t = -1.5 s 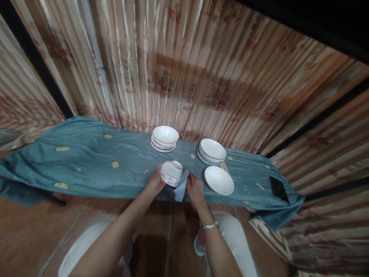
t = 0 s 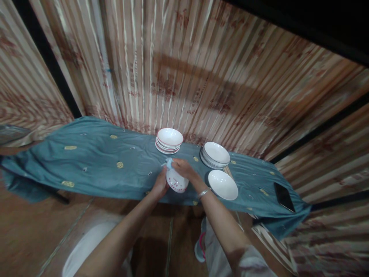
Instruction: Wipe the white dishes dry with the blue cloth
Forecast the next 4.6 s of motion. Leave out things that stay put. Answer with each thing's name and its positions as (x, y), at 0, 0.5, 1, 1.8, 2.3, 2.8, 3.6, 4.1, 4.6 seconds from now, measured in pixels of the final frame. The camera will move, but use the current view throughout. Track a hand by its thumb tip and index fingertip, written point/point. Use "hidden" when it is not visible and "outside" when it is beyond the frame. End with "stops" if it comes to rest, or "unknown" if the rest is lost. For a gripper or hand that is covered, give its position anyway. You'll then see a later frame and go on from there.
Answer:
light blue cloth: (169, 163) (184, 164) (186, 174) (172, 165) (169, 171) (171, 167) (189, 169) (189, 175) (180, 175)
white bowl with floral pattern: (177, 179) (177, 176) (177, 174) (177, 178) (177, 181) (182, 181) (178, 176) (175, 174) (172, 171)
right hand: (173, 164)/(170, 167) (187, 166)/(185, 171) (188, 187)/(186, 178) (178, 179)/(174, 166) (174, 175)/(169, 171) (174, 165)/(175, 170) (191, 171)/(188, 173) (188, 181)/(183, 182) (174, 191)/(178, 179)

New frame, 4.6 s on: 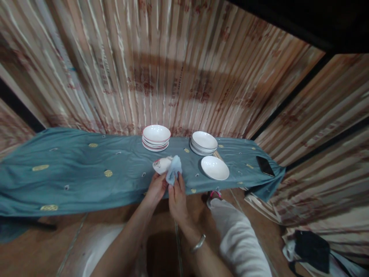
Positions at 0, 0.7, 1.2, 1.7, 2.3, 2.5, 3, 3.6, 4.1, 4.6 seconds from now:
light blue cloth: (174, 169) (173, 160) (171, 163) (177, 163) (186, 165) (189, 161) (184, 155) (178, 158) (161, 163) (174, 175)
white bowl with floral pattern: (165, 167) (168, 169) (167, 167) (168, 165) (170, 168) (173, 166) stops
left hand: (170, 170)/(168, 165) (169, 168)/(171, 169) (169, 169)/(171, 169) (175, 179)/(177, 180) (180, 181)/(182, 176) (175, 182)/(177, 175) (170, 175)/(163, 162) stops
right hand: (171, 185)/(173, 173) (175, 164)/(172, 156) (175, 174)/(171, 164) (172, 171)/(176, 159) (185, 169)/(184, 169) (188, 165)/(187, 165) (184, 157)/(187, 154) (186, 157)/(183, 157) (167, 160)/(162, 160) (178, 174)/(173, 176)

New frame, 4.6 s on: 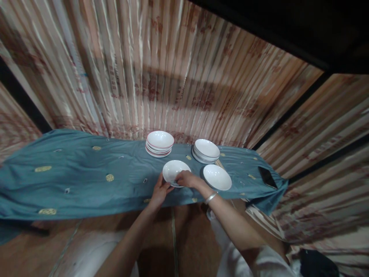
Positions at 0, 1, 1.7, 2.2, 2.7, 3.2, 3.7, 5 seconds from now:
light blue cloth: (176, 182) (174, 183) (181, 193) (215, 194) (221, 197) (219, 198) (218, 199) (192, 239)
white bowl with floral pattern: (176, 173) (177, 173) (178, 172) (215, 171) (221, 176) stops
left hand: (170, 181)/(165, 170) (171, 181)/(166, 170) (171, 180)/(168, 169) (205, 177)/(200, 164) (212, 180)/(206, 170) (211, 180)/(204, 169) (212, 181)/(203, 169) (177, 188)/(168, 179)
right hand: (180, 182)/(175, 184) (178, 183)/(175, 181) (187, 188)/(186, 175) (223, 189)/(222, 177) (228, 192)/(227, 181) (224, 194)/(227, 181) (222, 194)/(228, 180) (198, 222)/(192, 226)

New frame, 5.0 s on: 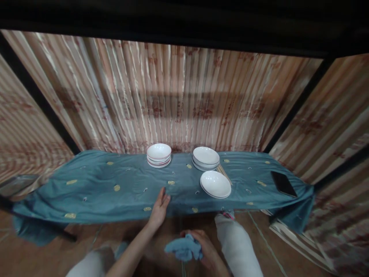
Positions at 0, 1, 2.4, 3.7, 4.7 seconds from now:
light blue cloth: (184, 248) (171, 165) (183, 197) (172, 175) (161, 177)
white bowl with red rim: (159, 152) (159, 151) (166, 184) stops
left hand: (171, 195)/(166, 187) (155, 172)/(150, 165) (163, 191)/(159, 181) (160, 191)/(159, 184) (154, 188)/(157, 184)
right hand: (190, 230)/(186, 234) (168, 155)/(169, 155) (177, 177)/(176, 181) (174, 169)/(176, 173) (163, 185)/(157, 182)

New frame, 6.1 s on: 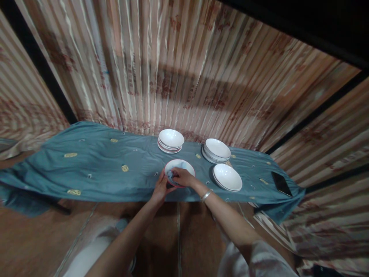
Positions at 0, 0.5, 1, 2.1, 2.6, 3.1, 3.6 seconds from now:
light blue cloth: (172, 175) (185, 163) (181, 178) (177, 162) (187, 168) (189, 173) (182, 168)
right hand: (174, 179)/(169, 175) (183, 175)/(178, 173) (181, 187)/(175, 184) (181, 164)/(175, 159) (190, 172)/(188, 173) (180, 181)/(180, 184) (176, 176)/(172, 169)

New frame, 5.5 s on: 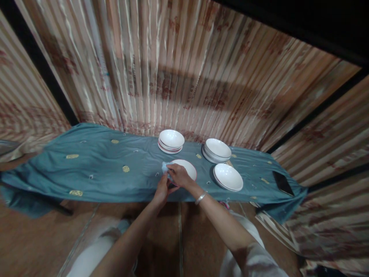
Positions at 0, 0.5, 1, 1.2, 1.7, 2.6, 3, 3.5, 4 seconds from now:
light blue cloth: (166, 169) (172, 165) (184, 165) (187, 166) (191, 174) (178, 184) (166, 171) (171, 167) (184, 170)
right hand: (169, 171)/(165, 167) (176, 162)/(174, 162) (185, 162)/(185, 163) (189, 164)/(189, 165) (194, 173)/(191, 173) (179, 187)/(176, 185) (168, 175)/(165, 173) (175, 165)/(173, 165) (187, 170)/(185, 171)

